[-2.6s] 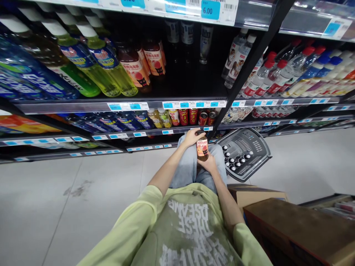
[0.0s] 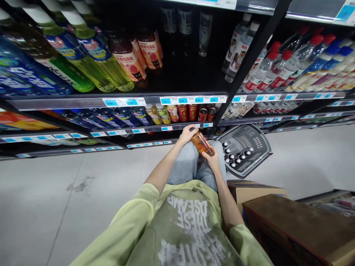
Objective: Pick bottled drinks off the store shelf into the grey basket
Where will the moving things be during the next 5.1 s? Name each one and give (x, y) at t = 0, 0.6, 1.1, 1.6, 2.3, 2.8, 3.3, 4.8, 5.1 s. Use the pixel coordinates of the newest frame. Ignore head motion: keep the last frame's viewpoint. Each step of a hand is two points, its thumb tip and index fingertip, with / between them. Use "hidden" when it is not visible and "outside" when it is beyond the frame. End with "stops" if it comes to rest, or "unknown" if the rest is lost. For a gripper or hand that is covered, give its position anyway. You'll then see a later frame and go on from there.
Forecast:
peach tea bottle with pink-orange label: (202, 143) (201, 146) (201, 146) (203, 148) (202, 148) (201, 152) (204, 152) (203, 170) (215, 160)
left hand: (198, 129)/(196, 131) (198, 131)/(197, 132) (199, 132)/(198, 133) (199, 133)/(198, 134) (197, 133)/(197, 134) (204, 139)/(203, 139) (208, 158)/(203, 143) (209, 172)/(209, 166) (210, 161)/(209, 155)
right hand: (202, 152)/(206, 147) (209, 146)/(199, 153) (202, 154)/(206, 147) unknown

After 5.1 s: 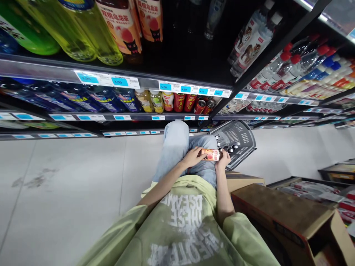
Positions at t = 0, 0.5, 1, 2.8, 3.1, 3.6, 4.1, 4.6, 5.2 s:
peach tea bottle with pink-orange label: (211, 154) (225, 154) (232, 163) (225, 148) (224, 148) (225, 148) (225, 148) (225, 148) hidden
left hand: (206, 155)/(205, 150) (200, 164)/(203, 155) (200, 163)/(203, 156) (197, 156)/(196, 155) (196, 157)/(195, 156) (197, 156)/(198, 154) (197, 155)/(199, 153) (197, 156)/(200, 154) (199, 164)/(202, 161)
right hand: (224, 149)/(223, 153) (231, 158)/(229, 158) (238, 164)/(237, 166) (223, 147)/(226, 148) (222, 147)/(226, 149) (231, 144)/(231, 145) (205, 135)/(209, 133) (204, 141)/(210, 134) (203, 140)/(209, 136)

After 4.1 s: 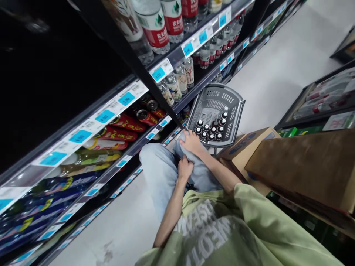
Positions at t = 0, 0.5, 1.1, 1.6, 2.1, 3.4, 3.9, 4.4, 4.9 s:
peach tea bottle with pink-orange label: outside outside outside outside outside (168, 150) stops
left hand: (189, 162)/(189, 157) (189, 164)/(190, 158) (194, 172)/(195, 166) outside outside (151, 143)/(151, 146) (150, 140)/(153, 143) (146, 141)/(151, 143) (146, 139)/(151, 143)
right hand: (180, 138)/(184, 131) (182, 146)/(184, 133) (182, 145)/(185, 135) (182, 145)/(186, 136) (182, 145)/(185, 137) (172, 164)/(174, 154) (174, 164)/(176, 152) stops

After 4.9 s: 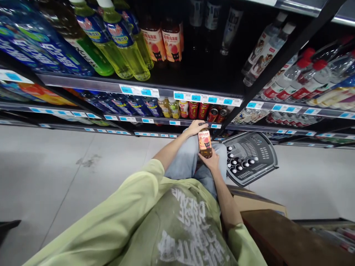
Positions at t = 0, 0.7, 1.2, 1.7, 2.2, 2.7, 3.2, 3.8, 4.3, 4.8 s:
right hand: (199, 153)/(207, 149) (200, 155)/(205, 154) (200, 154)/(208, 148) (200, 153)/(209, 150) (201, 153)/(209, 151) (206, 150)/(206, 148) (201, 153)/(209, 147) (203, 152)/(210, 148) (218, 145)/(205, 156) (205, 151)/(213, 145)

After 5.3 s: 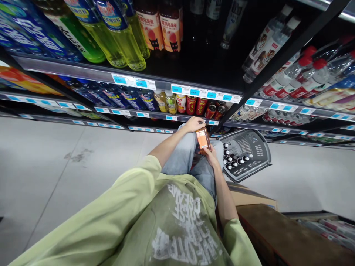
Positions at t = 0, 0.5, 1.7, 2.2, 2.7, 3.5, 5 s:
peach tea bottle with pink-orange label: (203, 139) (204, 141) (206, 146) (199, 145) (196, 152) (206, 154) (227, 155)
left hand: (205, 124)/(204, 127) (204, 124)/(203, 127) (213, 140)/(211, 139) (203, 148)/(204, 137) (195, 155)/(199, 146) (199, 159)/(208, 148) (198, 159)/(207, 148)
right hand: (203, 147)/(204, 145) (213, 142)/(200, 151) (197, 151)/(203, 144) (195, 152)/(199, 146) (195, 158)/(196, 147) (208, 154)/(210, 152) (227, 152)/(227, 150)

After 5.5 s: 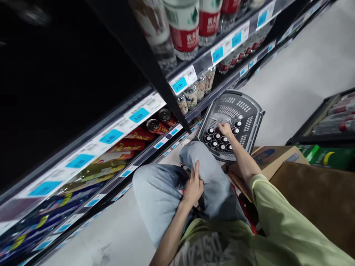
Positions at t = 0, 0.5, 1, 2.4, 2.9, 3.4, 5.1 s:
yellow drink bottle with blue label: hidden hidden hidden hidden (147, 197) (194, 162) (201, 173)
left hand: (199, 180)/(196, 161) (202, 182)/(201, 170) unknown
right hand: (218, 124)/(217, 127) (192, 161)/(192, 152) (194, 157)/(194, 150) (193, 155)/(195, 148) (192, 155)/(194, 148) (198, 149)/(196, 147) (197, 166)/(199, 153)

